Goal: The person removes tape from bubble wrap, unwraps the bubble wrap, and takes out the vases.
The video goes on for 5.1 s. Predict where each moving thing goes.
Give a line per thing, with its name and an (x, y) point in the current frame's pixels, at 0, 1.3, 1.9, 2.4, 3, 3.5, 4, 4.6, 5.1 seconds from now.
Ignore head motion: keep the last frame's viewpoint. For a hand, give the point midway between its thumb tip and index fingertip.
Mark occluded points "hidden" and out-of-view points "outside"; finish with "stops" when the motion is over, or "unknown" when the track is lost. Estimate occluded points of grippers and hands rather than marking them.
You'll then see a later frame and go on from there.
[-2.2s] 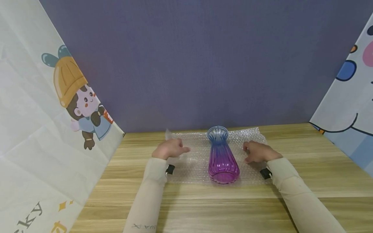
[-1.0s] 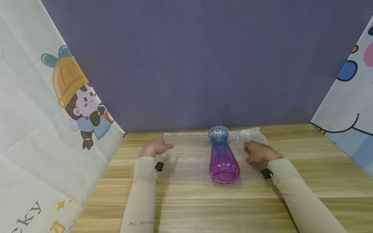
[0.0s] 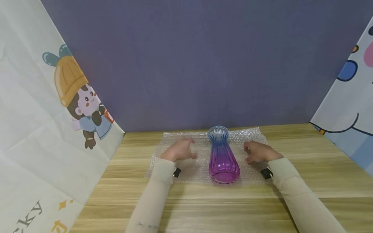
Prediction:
right hand: (248, 159) (248, 158) (236, 141) (227, 148) (226, 149) (225, 150) (224, 151) stops

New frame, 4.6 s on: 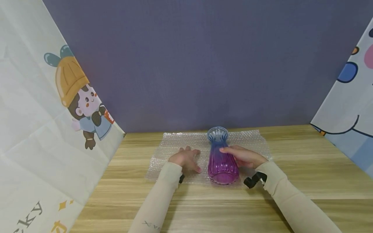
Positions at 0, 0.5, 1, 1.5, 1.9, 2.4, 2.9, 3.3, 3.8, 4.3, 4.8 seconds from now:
blue and purple glass vase: (222, 158) (222, 158) (222, 154) (223, 147) (224, 142) (225, 140) (226, 136) (229, 132) (232, 130) stops
right hand: (222, 153) (221, 153) (224, 148) (225, 140) (227, 136) (230, 133) (231, 129) (235, 125) (238, 125) stops

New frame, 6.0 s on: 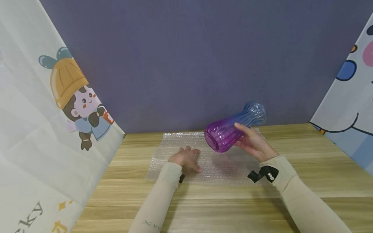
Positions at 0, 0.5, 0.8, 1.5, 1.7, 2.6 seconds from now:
blue and purple glass vase: (233, 128) (231, 137) (230, 137) (231, 137) (233, 136) (239, 130)
right hand: (237, 124) (236, 133) (235, 133) (236, 133) (237, 133) (242, 126)

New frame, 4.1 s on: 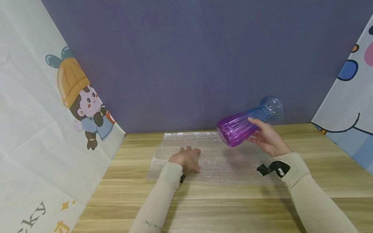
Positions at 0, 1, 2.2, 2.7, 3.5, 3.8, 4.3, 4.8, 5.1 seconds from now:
blue and purple glass vase: (249, 122) (257, 119) (265, 112) (273, 109) (279, 108) (280, 108) (284, 107) (287, 107) (288, 107)
right hand: (251, 119) (259, 118) (266, 110) (274, 107) (281, 106) (282, 106) (286, 105) stops

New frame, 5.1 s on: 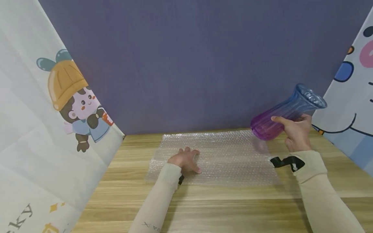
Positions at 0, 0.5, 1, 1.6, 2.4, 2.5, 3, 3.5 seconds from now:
blue and purple glass vase: (286, 115) (289, 122) (295, 134) (296, 137) (296, 142) stops
right hand: (285, 113) (292, 121) (298, 134) (299, 137) (299, 142) stops

